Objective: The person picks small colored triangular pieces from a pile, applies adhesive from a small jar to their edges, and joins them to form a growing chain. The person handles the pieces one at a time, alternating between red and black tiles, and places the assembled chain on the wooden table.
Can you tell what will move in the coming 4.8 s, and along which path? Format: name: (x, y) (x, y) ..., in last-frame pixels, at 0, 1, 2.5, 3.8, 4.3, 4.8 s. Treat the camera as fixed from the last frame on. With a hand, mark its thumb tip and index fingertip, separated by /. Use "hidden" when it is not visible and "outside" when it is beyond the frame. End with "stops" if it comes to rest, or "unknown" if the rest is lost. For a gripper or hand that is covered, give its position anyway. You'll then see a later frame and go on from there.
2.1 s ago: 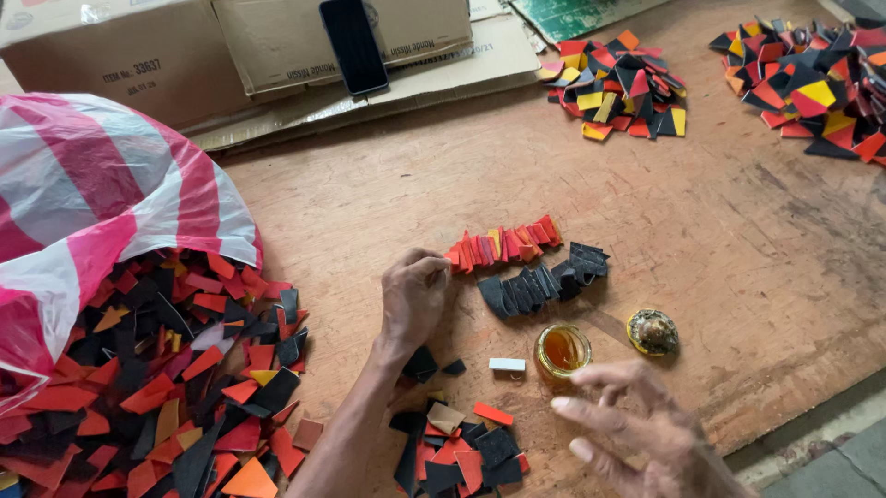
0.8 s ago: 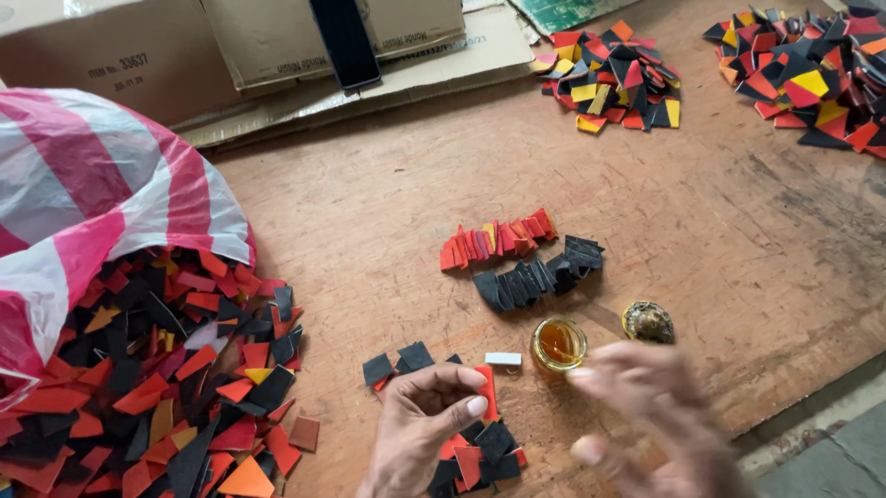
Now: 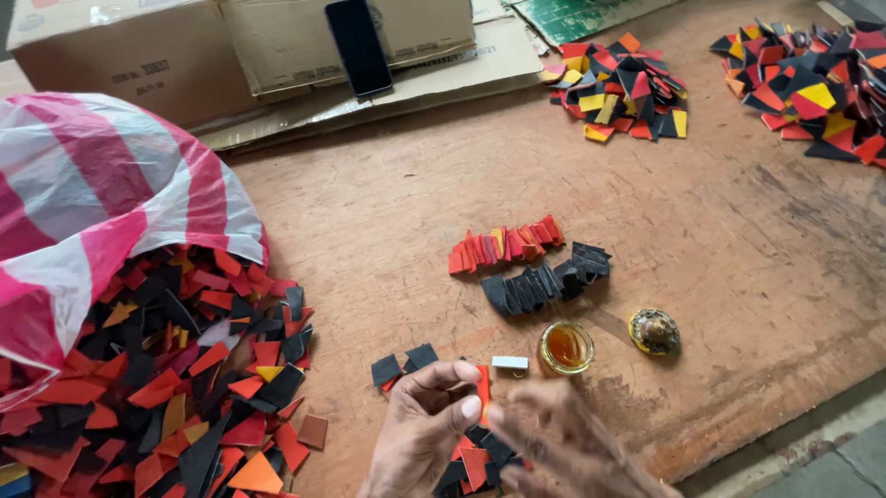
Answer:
narrow orange-red tile: (483, 393) (458, 261) (450, 264) (450, 264) (450, 264) hidden
pointed red tile: hidden hidden hidden (478, 409) (487, 435) (456, 262)
left hand: (475, 404)/(475, 377) (434, 272)/(448, 261) (435, 449)/(441, 429) (470, 402)/(478, 389) (477, 422)/(482, 408) (445, 275)/(448, 269)
right hand: (507, 478)/(497, 423) (545, 379)/(596, 277) (568, 386)/(560, 343) (510, 463)/(500, 401) (509, 456)/(502, 376) (546, 454)/(543, 385)

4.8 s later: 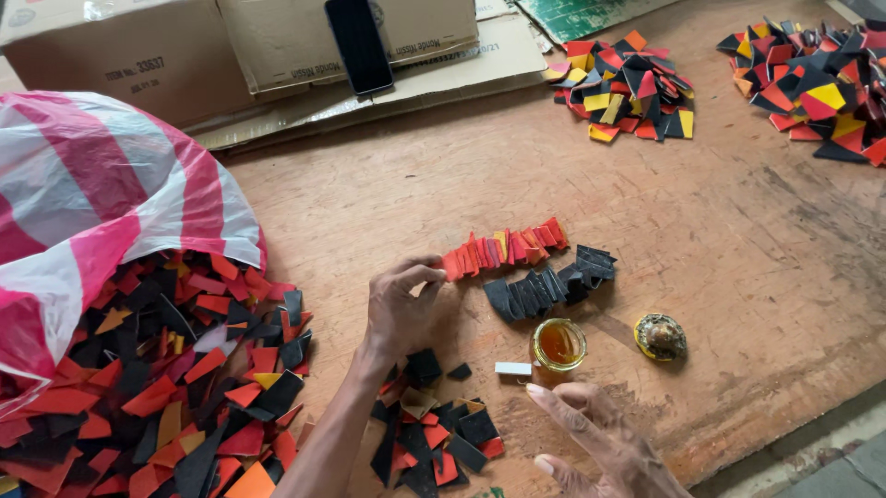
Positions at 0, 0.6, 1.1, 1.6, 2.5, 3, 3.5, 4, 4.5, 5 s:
small red tile: hidden hidden hidden hidden (467, 412) (480, 431) (479, 415) (439, 305) (448, 266) (437, 276)
left hand: (441, 278)/(444, 272) (491, 450)/(497, 435) (470, 447)/(480, 453) (485, 467)/(487, 453) (468, 416)/(463, 388) (473, 416)/(481, 399) (471, 406)/(480, 386) (434, 310)/(440, 306) (433, 275)/(446, 269) (346, 440)/(339, 408)
right hand: (545, 460)/(541, 391) (586, 403)/(595, 326) (587, 383)/(579, 312) (559, 388)/(549, 344) (563, 466)/(559, 398) (506, 495)/(503, 409) (496, 490)/(479, 454) (559, 441)/(561, 369) (604, 421)/(615, 349) (602, 412)/(630, 326)

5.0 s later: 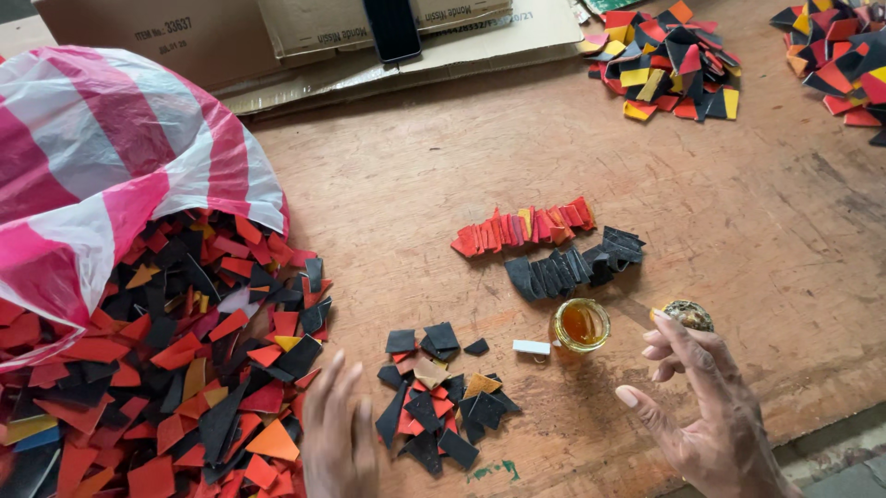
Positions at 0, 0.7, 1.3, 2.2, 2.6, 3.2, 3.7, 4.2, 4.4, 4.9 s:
wide red trapezoid tile: hidden (418, 447) (401, 452) (492, 399) (506, 408) (494, 400) (449, 277) (467, 243) stops
left hand: (364, 402)/(359, 371) (398, 406)/(393, 391) (410, 458)/(378, 422) (481, 404)/(480, 377) (492, 410)/(496, 380) (481, 406)/(484, 376) (441, 293)/(446, 283) (456, 251)/(467, 241) (440, 269)/(450, 247) (457, 430)/(433, 381)
right hand: (625, 397)/(663, 312) (636, 394)/(675, 310) (582, 385)/(576, 321) (569, 466)/(573, 392) (522, 464)/(522, 386) (518, 464)/(512, 406) (545, 463)/(530, 421) (591, 438)/(580, 389) (573, 445)/(570, 391) (499, 442)/(491, 361)

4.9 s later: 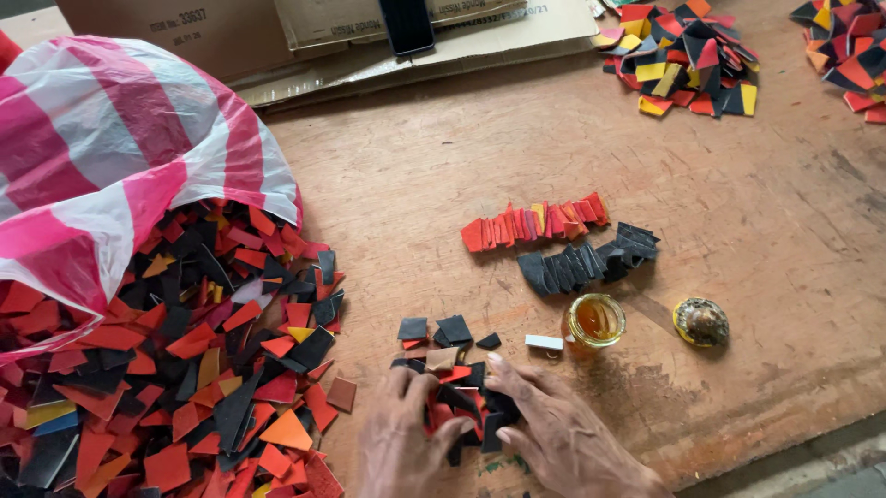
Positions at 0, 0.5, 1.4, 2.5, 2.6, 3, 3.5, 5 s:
long red tile: hidden hidden (447, 412) (504, 381) (508, 384) (510, 388) (508, 381) (515, 398)
left hand: (463, 425)/(439, 376) (442, 398)/(449, 370) (447, 424)/(445, 389) (497, 386)/(490, 360) (500, 389)/(496, 364) (501, 392)/(499, 364) (496, 386)/(494, 357) (502, 392)/(503, 366)
right hand: (505, 437)/(497, 357) (579, 439)/(577, 362) (620, 374)/(612, 320) (536, 463)/(539, 363) (532, 464)/(534, 362) (530, 444)/(523, 383) (524, 447)/(523, 386) (549, 437)/(532, 367)

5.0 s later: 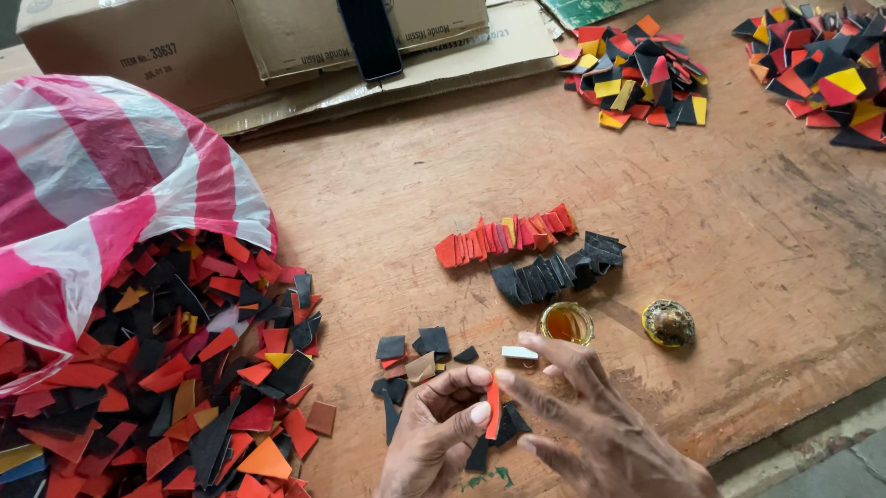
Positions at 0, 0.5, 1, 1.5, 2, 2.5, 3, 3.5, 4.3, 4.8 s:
long red tile: (493, 408) (489, 406) (493, 422) (438, 275) (450, 253) (442, 254) stops
red four-sided tile: hidden hidden hidden hidden hidden (428, 442) (433, 396) (461, 381) (481, 395) (492, 431)
left hand: (481, 404)/(482, 377) (477, 404)/(478, 375) (481, 420)/(479, 377) (434, 288)/(436, 272) (447, 264)/(446, 246) (429, 446)/(439, 434) (431, 396)/(424, 372) (456, 390)/(451, 364) (471, 404)/(472, 367) (483, 428)/(485, 385)
right hand: (529, 445)/(506, 376) (513, 449)/(498, 380) (518, 417)/(509, 350) (578, 412)/(590, 330) (596, 405)/(606, 327) (607, 396)/(597, 323) (573, 371)/(560, 324) (604, 377)/(606, 325) (506, 465)/(497, 384) (511, 423)/(505, 352)

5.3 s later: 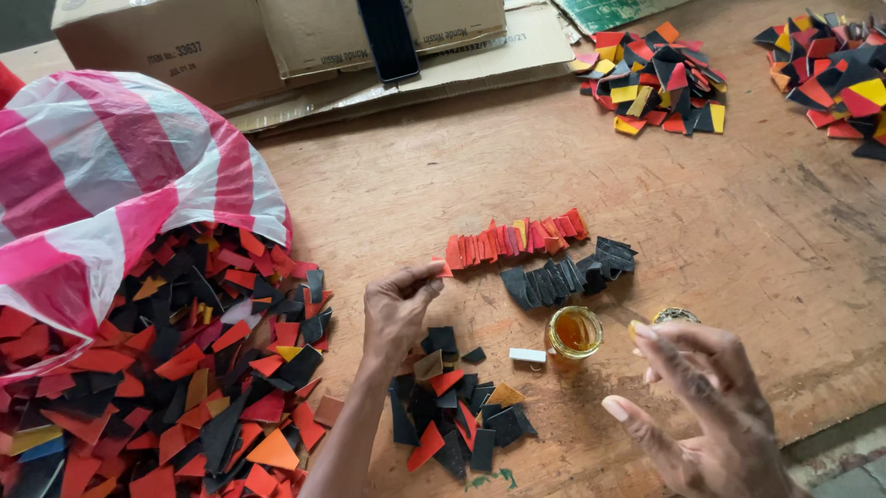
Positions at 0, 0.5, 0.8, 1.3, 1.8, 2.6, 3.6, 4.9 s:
red four-sided tile: (442, 268) (449, 250) (456, 252) (445, 251) stops
red wedge-shaped tile: (446, 382) (446, 382) (446, 382) (446, 382) (441, 380) (454, 378) (476, 365) (500, 382)
left hand: (440, 284)/(441, 269) (451, 262)/(449, 249) (453, 265)/(454, 251) (374, 197)/(385, 203) (453, 393)/(447, 367) (454, 387)/(450, 374) (470, 379)/(465, 353) (486, 393)/(487, 373)
right hand: (612, 416)/(635, 339) (636, 403)/(657, 317) (622, 397)/(652, 319) (613, 398)/(641, 338) (609, 405)/(633, 336) (630, 390)/(639, 321) (599, 408)/(619, 348) (518, 456)/(516, 369)

